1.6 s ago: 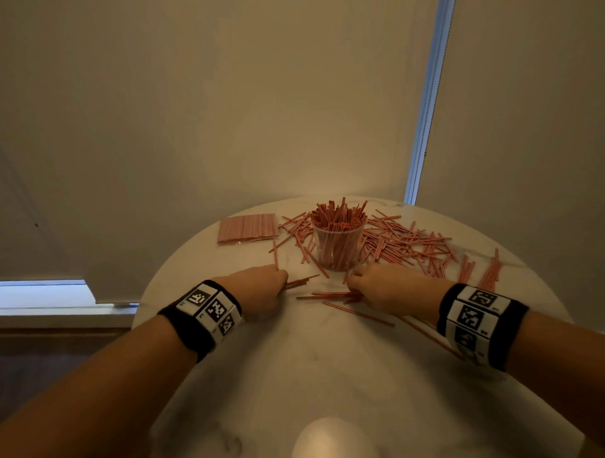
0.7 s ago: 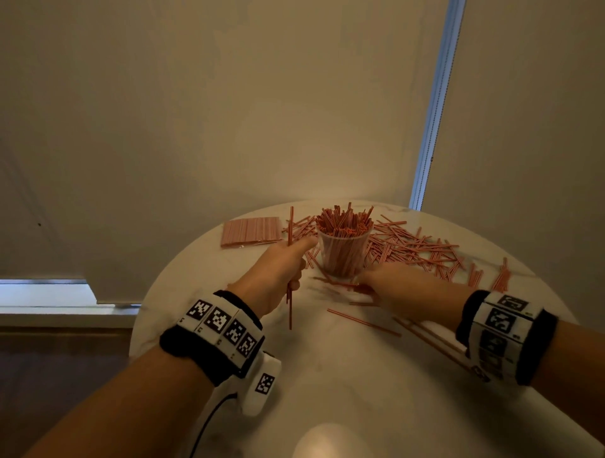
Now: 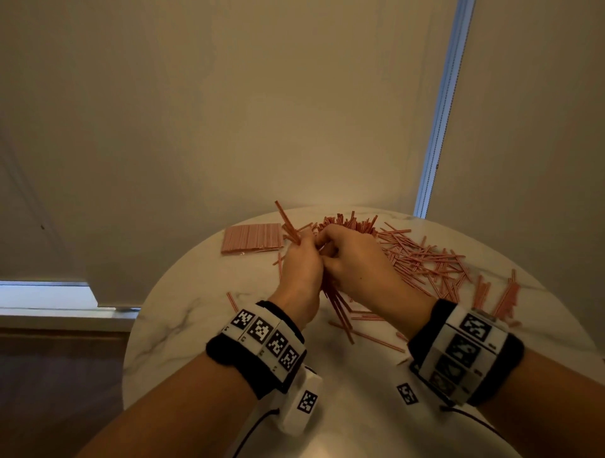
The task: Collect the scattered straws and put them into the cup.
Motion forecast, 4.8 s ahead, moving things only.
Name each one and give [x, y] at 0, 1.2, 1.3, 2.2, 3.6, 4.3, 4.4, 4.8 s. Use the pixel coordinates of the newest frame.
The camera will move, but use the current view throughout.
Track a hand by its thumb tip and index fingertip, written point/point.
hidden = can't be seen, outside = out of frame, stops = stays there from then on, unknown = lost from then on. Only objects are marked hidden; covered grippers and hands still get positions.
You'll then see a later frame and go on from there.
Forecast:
bunch of red straws: [317, 271] [311, 288] [292, 280] [322, 298] [353, 349] [359, 341] [360, 328] [333, 243]
left hand: [307, 227]/[331, 238] [336, 265]/[337, 286] [317, 265]/[314, 286] [325, 307]/[323, 308] [345, 357]/[342, 341] [346, 357]/[346, 334] [355, 340]/[348, 337] [330, 233]/[348, 234]
right hand: [315, 252]/[312, 246] [331, 263]/[309, 246] [330, 270]/[317, 253] [381, 350]/[382, 336] [380, 342]/[384, 327] [394, 277]/[401, 276] [396, 274]/[401, 273] [348, 243]/[346, 243]

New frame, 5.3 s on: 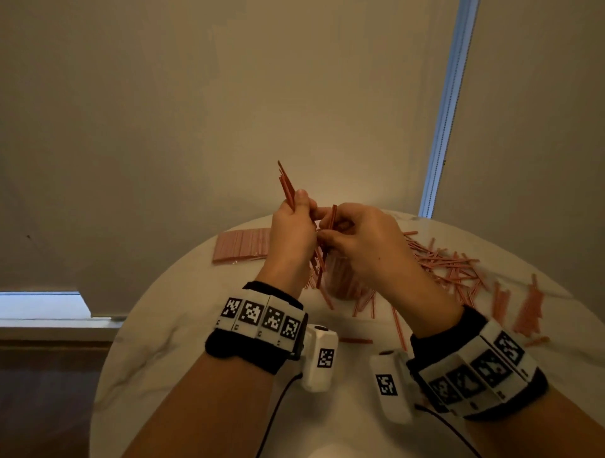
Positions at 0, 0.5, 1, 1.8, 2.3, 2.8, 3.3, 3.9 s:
clear plastic cup of straws: [342, 277] [342, 277] [342, 277] [342, 277] [342, 277] [354, 289] [355, 289] [360, 277]
bunch of red straws: [302, 224] [299, 212] [349, 224] [352, 206] [389, 186] [349, 250] hidden hidden
left hand: [297, 189]/[316, 207] [293, 174]/[314, 197] [374, 222]/[354, 246] [376, 241]/[342, 175] [372, 249]/[327, 204] [372, 279]/[345, 242] [369, 278]/[351, 244] [333, 337]/[329, 326]
right hand: [317, 230]/[317, 220] [322, 241]/[335, 239] [382, 158]/[378, 145] [340, 206]/[338, 212] [394, 166]/[393, 166] [348, 232]/[338, 224] [339, 243]/[327, 240] [403, 283]/[414, 282]

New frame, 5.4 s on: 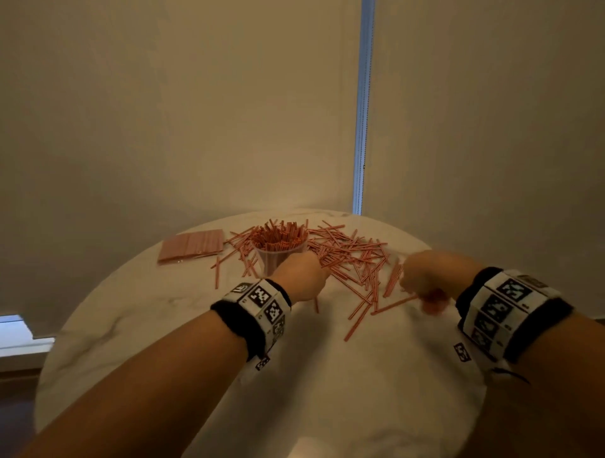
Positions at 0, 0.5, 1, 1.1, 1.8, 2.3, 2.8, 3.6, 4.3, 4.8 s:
bunch of red straws: [432, 298] [389, 279] [352, 286] [350, 286] [345, 306] [340, 294] [295, 261] [243, 199] [215, 189] [276, 210]
left hand: [329, 268]/[318, 283] [323, 280]/[318, 287] [309, 301]/[299, 305] [306, 303]/[294, 309] [286, 311]/[276, 326] [281, 281]/[288, 302] [286, 227]/[308, 241] [237, 183]/[254, 194] [204, 164]/[224, 180] [291, 210]/[274, 231]
right hand: [406, 285]/[412, 294] [372, 264]/[384, 264] [342, 278]/[349, 273] [337, 266]/[347, 266] [330, 293]/[341, 286] [340, 289]/[343, 296] [289, 264]/[286, 272] [242, 210]/[250, 214] [239, 241]/[246, 242] [287, 143]/[289, 141]

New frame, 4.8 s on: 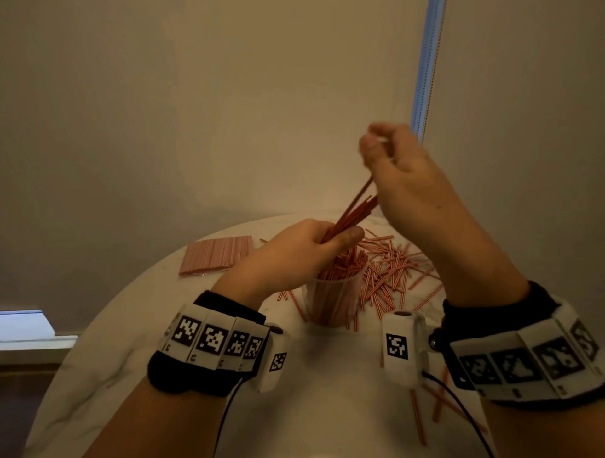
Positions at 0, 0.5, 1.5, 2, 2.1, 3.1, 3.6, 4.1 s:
bunch of red straws: [342, 227] [330, 229] [325, 219] [328, 199] [340, 195] [327, 251] hidden hidden
left hand: [365, 229]/[335, 254] [353, 233]/[338, 244] [306, 187]/[312, 218] [303, 182]/[316, 208] [310, 188]/[320, 210] [341, 289]/[314, 244] [336, 289]/[311, 247] [264, 254]/[246, 267]
right hand: [369, 133]/[363, 130] [323, 196]/[323, 210] [336, 170]/[341, 200] [341, 168]/[339, 185] [350, 162]/[348, 185] [313, 251]/[311, 244] [310, 239]/[300, 227] [381, 219]/[378, 232]

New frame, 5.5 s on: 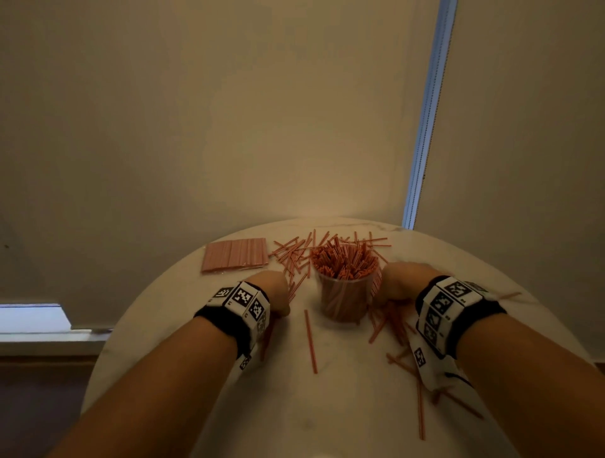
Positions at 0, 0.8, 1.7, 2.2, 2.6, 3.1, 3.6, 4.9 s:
bunch of red straws: [394, 314] [420, 333] [365, 241] [275, 233] [316, 214] [318, 220] [292, 193] [343, 216]
left hand: [283, 307]/[275, 301] [292, 311]/[286, 307] [358, 194]/[346, 225] [268, 202]/[284, 212] [325, 197]/[336, 211] [314, 190]/[338, 206] [293, 168]/[302, 195] [324, 185]/[328, 206]
right hand: [377, 304]/[386, 293] [408, 314]/[417, 321] [356, 246]/[352, 247] [312, 242]/[311, 236] [340, 189]/[340, 181] [323, 190]/[324, 197] [303, 250]/[307, 250] [364, 185]/[373, 217]

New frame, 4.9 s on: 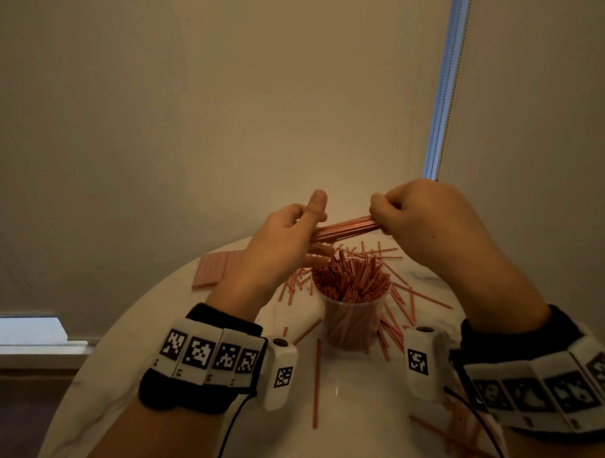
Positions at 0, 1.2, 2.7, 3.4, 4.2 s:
bunch of red straws: [346, 229] [363, 265] hidden hidden hidden
few red straws: hidden hidden [278, 357] [271, 350] [263, 340]
few red straws: hidden hidden [396, 337] [426, 368] [437, 324]
left hand: [324, 193]/[329, 216] [364, 315]/[334, 262] [336, 343]/[284, 337] [303, 344]/[300, 333] [262, 304]/[274, 309]
right hand: [371, 192]/[382, 230] [344, 245]/[346, 242] [359, 237]/[372, 240] [391, 352]/[408, 334] [421, 298]/[428, 304]

